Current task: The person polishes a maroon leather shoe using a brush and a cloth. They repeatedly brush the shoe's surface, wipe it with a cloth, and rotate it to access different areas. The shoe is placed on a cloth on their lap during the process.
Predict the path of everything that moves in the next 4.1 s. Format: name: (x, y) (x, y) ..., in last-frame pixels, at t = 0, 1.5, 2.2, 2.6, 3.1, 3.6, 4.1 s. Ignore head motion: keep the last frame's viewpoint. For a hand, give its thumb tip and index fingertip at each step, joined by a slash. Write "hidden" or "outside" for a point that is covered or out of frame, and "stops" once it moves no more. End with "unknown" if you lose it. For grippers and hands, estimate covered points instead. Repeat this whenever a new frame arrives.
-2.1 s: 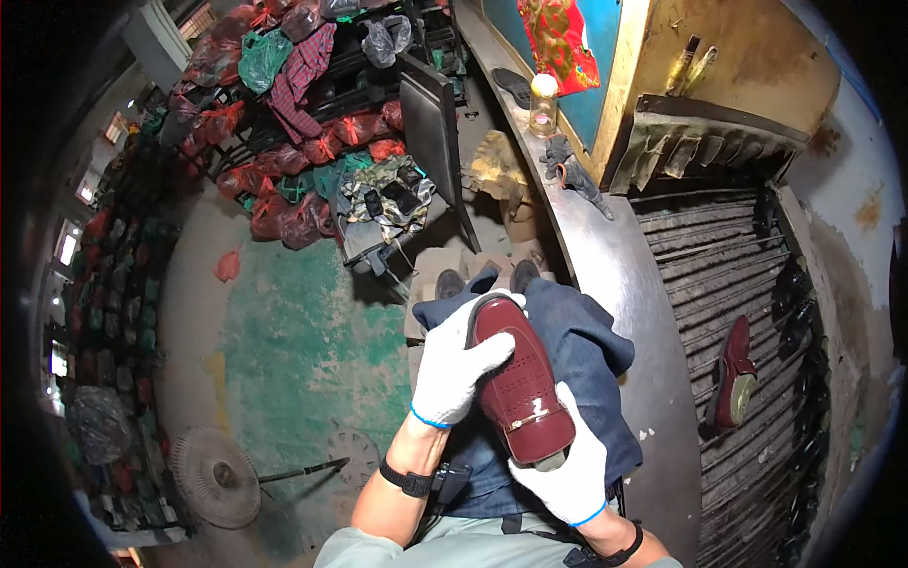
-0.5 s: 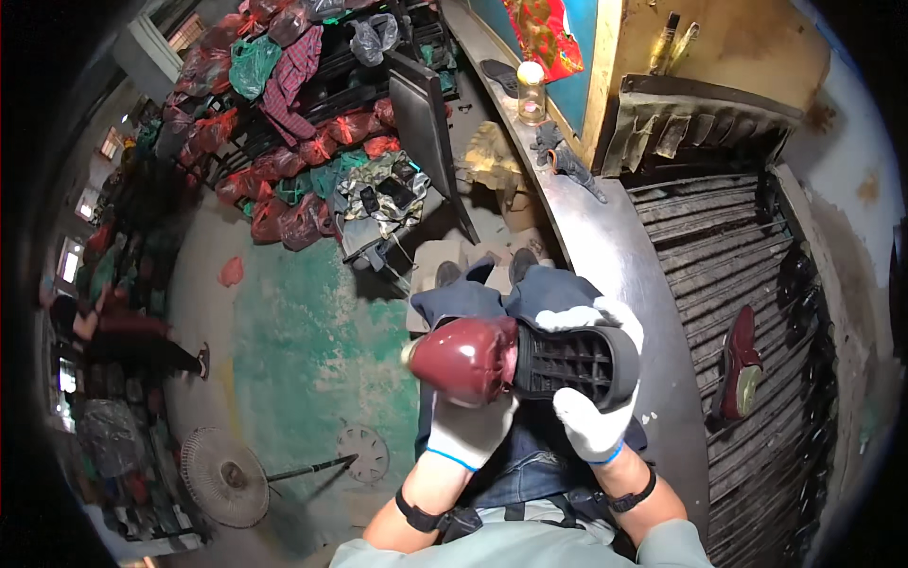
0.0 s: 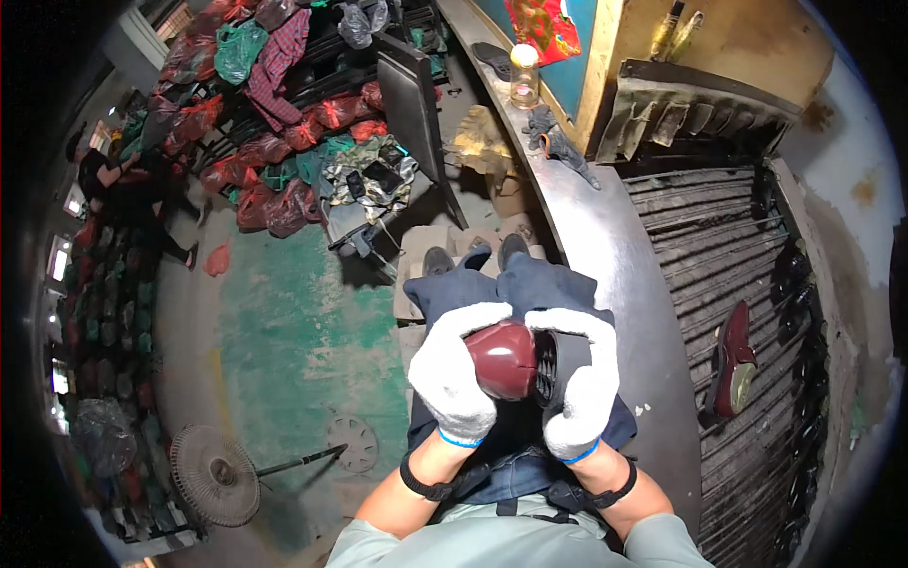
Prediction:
maroon leather shoe: (501, 359) (510, 398) (508, 395) (508, 394) (501, 391) (540, 328) (556, 370)
black rubber sole: (559, 366) (546, 395) (538, 394) (542, 392) (530, 389) (500, 327) (522, 376)
left hand: (461, 342)/(491, 312) (514, 418)/(477, 382) (508, 417)/(514, 391) (504, 437)/(499, 396) (492, 445)/(490, 395) (552, 448)/(520, 378) (521, 339)/(507, 309)
right hand: (577, 370)/(555, 318) (557, 414)/(553, 387) (555, 424)/(543, 397) (560, 386)/(550, 367) (567, 342)/(537, 319) (529, 411)/(556, 342) (571, 405)/(546, 367)

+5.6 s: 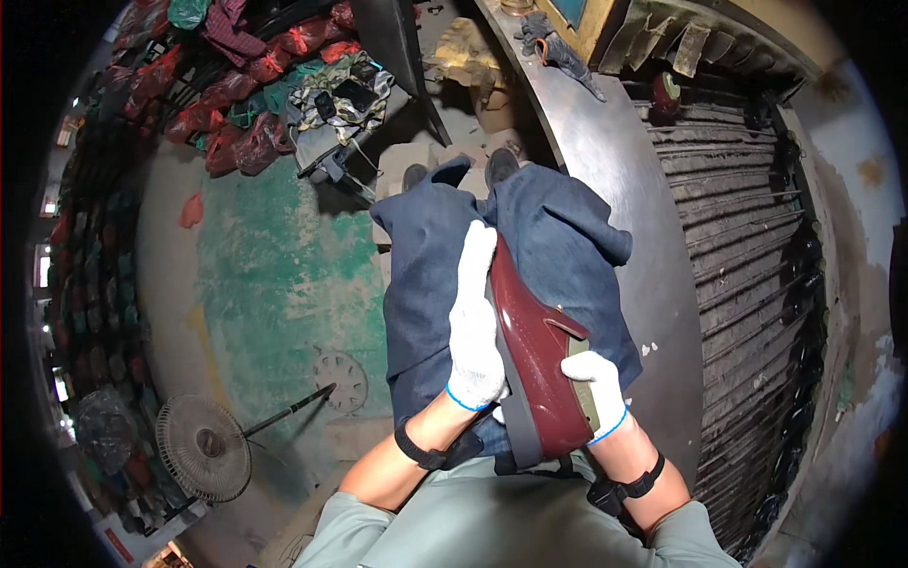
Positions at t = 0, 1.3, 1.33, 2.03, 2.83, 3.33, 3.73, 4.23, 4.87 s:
maroon leather shoe: (542, 358) (545, 275) (551, 274) (741, 282) stops
black rubber sole: (506, 372) (493, 184) (500, 182) (721, 283) (729, 285) stops
blue denim cloth: (499, 298) (499, 298) (499, 298) (499, 298) (496, 296) (501, 302) (514, 297) (523, 293) (527, 291)
left hand: (487, 293)/(492, 232) (548, 236)/(534, 150) (556, 235)/(545, 150) (525, 256)/(530, 246) (557, 447)/(571, 430) (559, 484)/(587, 459) (575, 415)/(591, 400) (586, 340)/(605, 298) (622, 243)/(613, 198)
right hand: (567, 363)/(522, 343) (521, 371)/(590, 285) (523, 371)/(591, 285) (744, 291)/(749, 289) (638, 212)/(641, 208) (606, 285)/(605, 278) (615, 263)/(610, 246) (641, 177)/(667, 155) (661, 137)/(686, 123)

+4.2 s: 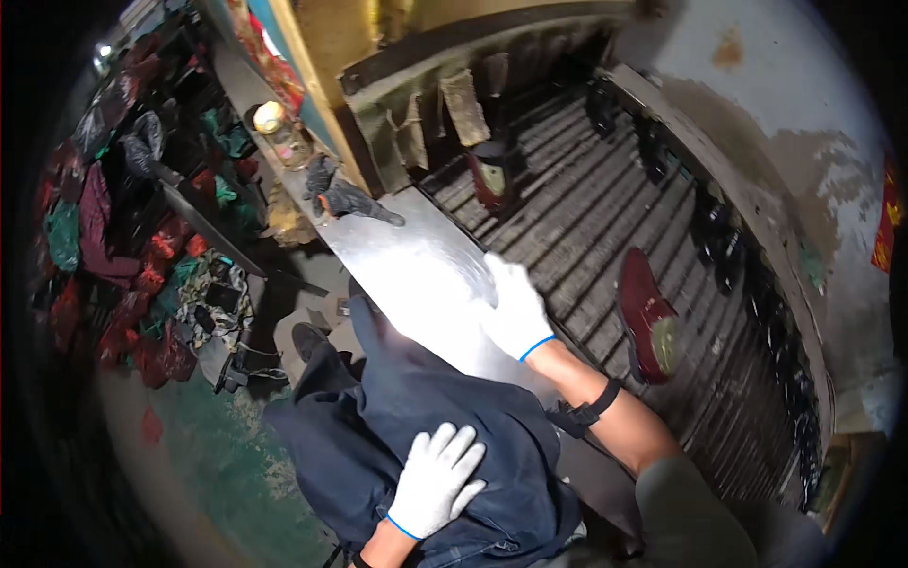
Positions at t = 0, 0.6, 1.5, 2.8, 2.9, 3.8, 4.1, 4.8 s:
maroon leather shoe: (491, 179) (491, 179) (494, 177) (380, 494) (380, 493) (359, 501) (348, 492) (350, 480)
black rubber sole: hidden (453, 183) (359, 468) (295, 430) (296, 429) (283, 438) (275, 432) (362, 426)
left hand: (481, 489)/(480, 449) (440, 445)/(428, 381) (307, 433)/(321, 387) (270, 450)/(299, 389) (269, 447)/(300, 388) (332, 491)/(305, 389) (311, 469)/(293, 388) (253, 429)/(273, 401)
right hand: (473, 298)/(493, 252) (463, 260)/(486, 223) (518, 186)/(509, 188) (437, 541)/(436, 471) (434, 542)/(435, 471) (424, 535)/(426, 464) (411, 526)/(412, 458) (439, 490)/(415, 462)

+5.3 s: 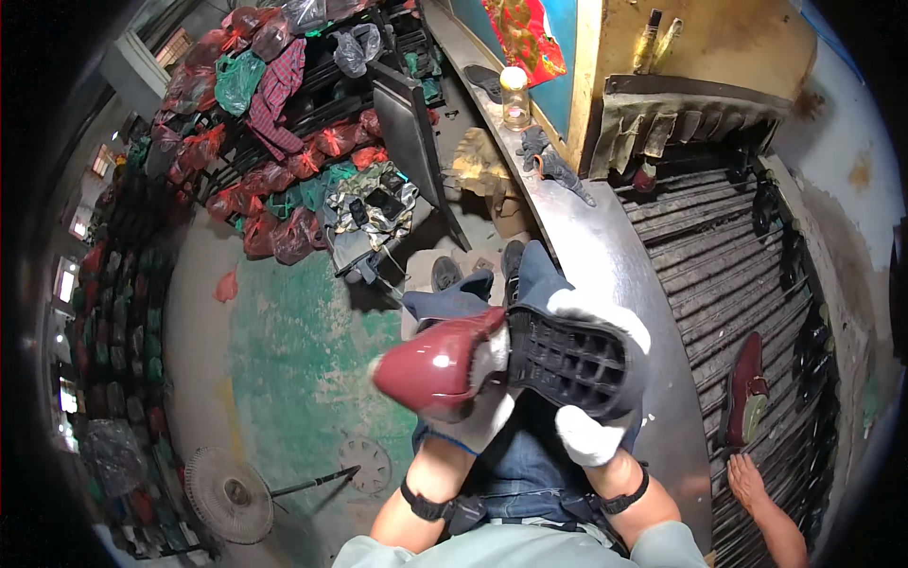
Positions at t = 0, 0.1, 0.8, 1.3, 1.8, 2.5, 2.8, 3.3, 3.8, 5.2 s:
maroon leather shoe: (440, 366) (479, 360) (538, 355) (546, 362) (523, 398) (509, 402) (503, 402) (513, 354) (565, 370) (554, 379)
black rubber sole: (570, 364) (564, 368) (586, 365) (588, 374) (563, 403) (549, 408) (547, 408) (544, 400) (540, 391) (540, 427)
left hand: (470, 350)/(493, 323) (431, 343)/(470, 314) (509, 346)/(528, 320) (528, 364)/(538, 339) (522, 407)/(511, 383) (511, 438)/(509, 396) (506, 452)/(503, 405) (539, 446)/(494, 386) (531, 358)/(512, 323) (527, 333)/(525, 299)
right hand: (550, 414)/(595, 306) (530, 406)/(570, 314) (596, 362)/(570, 319) (569, 398)/(569, 327) (573, 412)/(566, 388) (589, 378)/(562, 368) (573, 338)/(534, 325) (530, 407)/(567, 336) (596, 397)/(545, 376) (580, 390)/(537, 389)

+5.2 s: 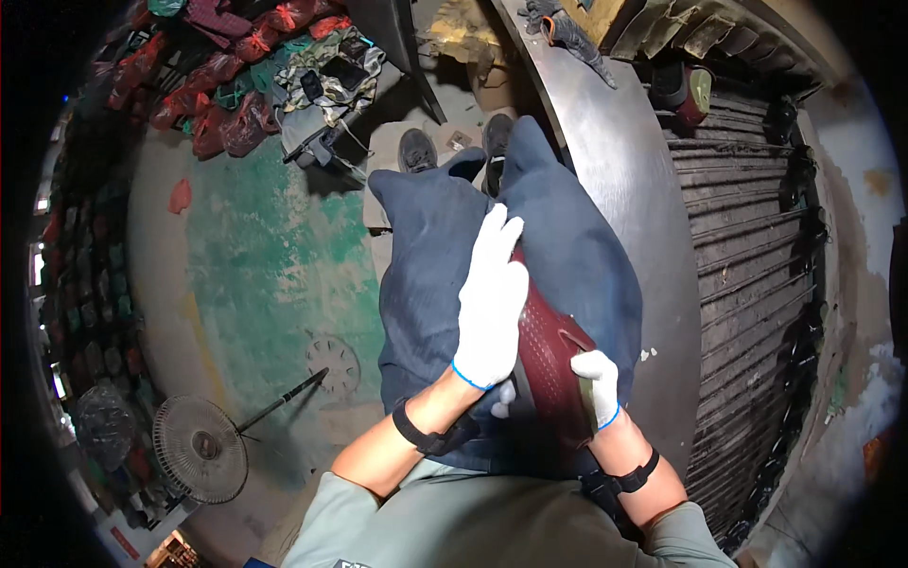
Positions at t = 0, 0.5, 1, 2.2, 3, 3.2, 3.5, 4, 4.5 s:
maroon leather shoe: (550, 352) (547, 354) (519, 296) (644, 252) (747, 248) stops
black rubber sole: (522, 390) (511, 379) (473, 279) hidden (727, 247) stops
maroon leather shoe: (692, 95) (692, 95) (692, 95) (692, 95) (692, 95) (692, 95) (692, 95) (698, 101) (715, 199)
black rubber sole: (665, 88) (665, 88) (665, 88) (665, 88) (668, 79) (654, 71) (519, 196) (510, 294) (529, 286)
left hand: (517, 272)/(519, 223) (510, 278)/(512, 238) (473, 333)/(496, 308) (522, 230)/(482, 141) (487, 213)/(508, 223) (495, 211)/(511, 210) (502, 192)/(521, 175) (474, 258)/(474, 222) (477, 186)/(502, 160)
right hand: (577, 357)/(521, 335) (562, 319)/(530, 311) (523, 373)/(526, 282) (627, 318)/(649, 259) (654, 96)/(687, 101) (663, 109)/(681, 105) (599, 246)/(602, 219) (682, 114)/(697, 116) (724, 232)/(681, 191)

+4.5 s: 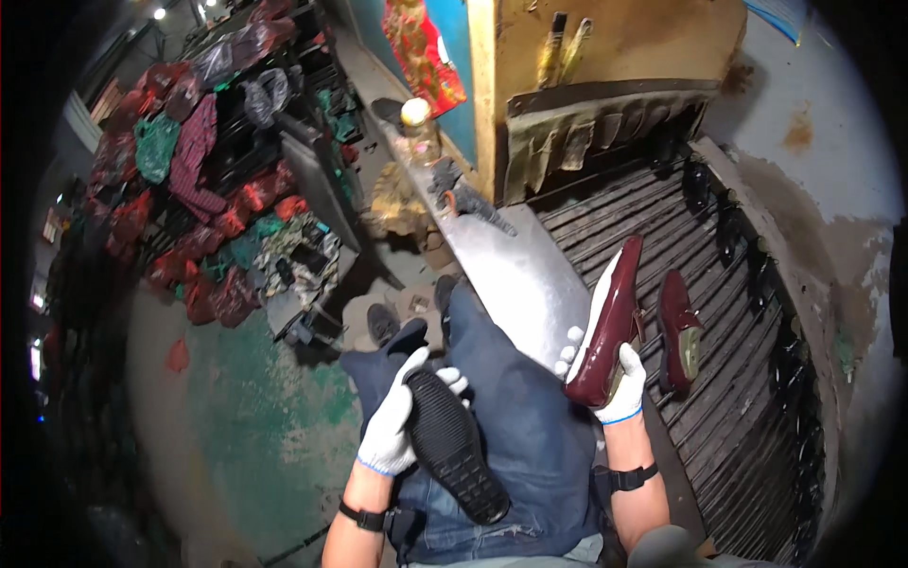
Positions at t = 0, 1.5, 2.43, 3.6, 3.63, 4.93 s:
maroon leather shoe: (607, 324) (457, 443) (427, 428) (417, 414) (413, 415) (431, 427)
black rubber sole: (455, 446) (397, 381) (372, 367) (362, 354) (357, 356) (480, 420)
left hand: (400, 385)/(423, 354) (384, 397)/(425, 345) (419, 394)/(397, 341) (403, 384)/(388, 335) (398, 383)/(384, 338) (402, 416)/(420, 382)
right hand: (627, 345)/(584, 323) (480, 509)/(502, 428) (454, 491)/(477, 416) (454, 485)/(468, 400) (453, 486)/(464, 402) (507, 416)/(472, 375)

